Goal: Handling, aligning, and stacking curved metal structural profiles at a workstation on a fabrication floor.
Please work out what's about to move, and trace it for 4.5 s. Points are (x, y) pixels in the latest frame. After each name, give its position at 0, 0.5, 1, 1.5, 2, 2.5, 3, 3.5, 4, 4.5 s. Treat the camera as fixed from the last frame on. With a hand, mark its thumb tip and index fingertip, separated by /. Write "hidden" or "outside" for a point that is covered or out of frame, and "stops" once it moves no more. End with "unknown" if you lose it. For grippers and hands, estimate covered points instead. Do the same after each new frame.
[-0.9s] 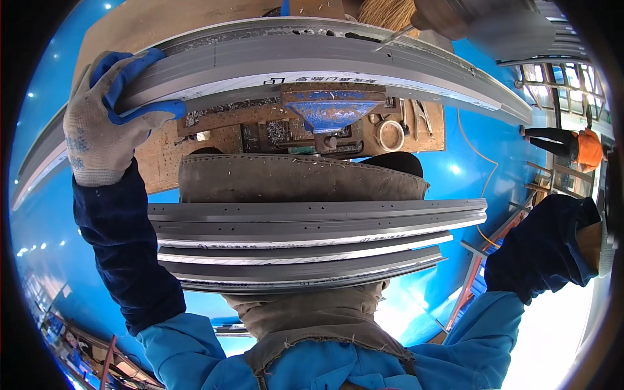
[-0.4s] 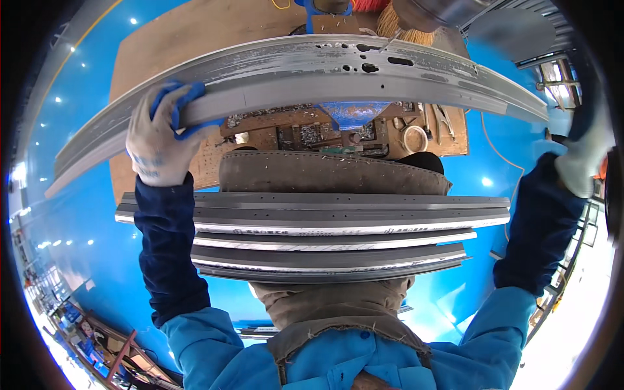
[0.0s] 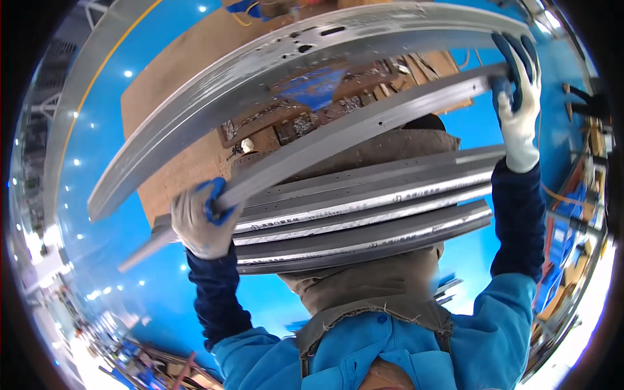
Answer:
long gray metal profile with drilled holes: (317, 145) (359, 165) (361, 169) (402, 199) (435, 201) (440, 201) (439, 202) (438, 199) (436, 198) (444, 221)
left hand: (244, 199)/(220, 184) (280, 221)/(250, 215) (288, 227)/(257, 218) (321, 242)/(301, 233) (375, 249)/(355, 238) (382, 244)/(365, 235) (385, 246)/(363, 236) (387, 246)/(362, 233) (386, 247)/(365, 228) (366, 269)/(352, 248)
right hand: (487, 84)/(502, 41) (520, 73)/(518, 55) (530, 77)/(527, 66) (510, 117)/(541, 91) (483, 210)/(507, 155) (496, 215)/(512, 155) (490, 209)/(511, 156) (483, 201)/(508, 153) (488, 195)/(508, 151) (529, 166)/(531, 141)

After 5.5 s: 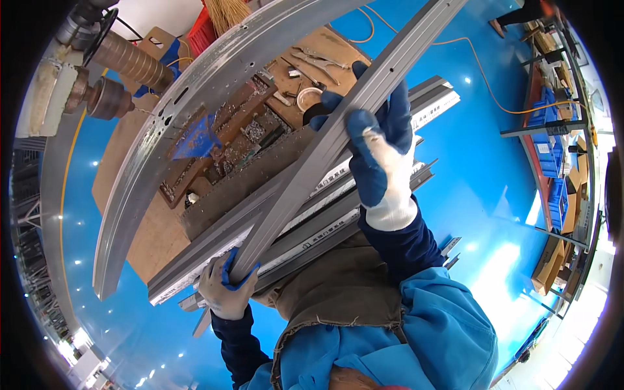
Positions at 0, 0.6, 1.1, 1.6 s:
long gray metal profile with drilled holes: (310, 170) (299, 170) (268, 181) (251, 182)
left hand: (257, 269)/(231, 255) (249, 273)/(222, 260) (219, 276)/(192, 266) (207, 272)/(179, 262)
right hand: (356, 117)/(391, 64) (335, 134)/(379, 64) (349, 107)/(388, 46) (346, 98)/(376, 45)

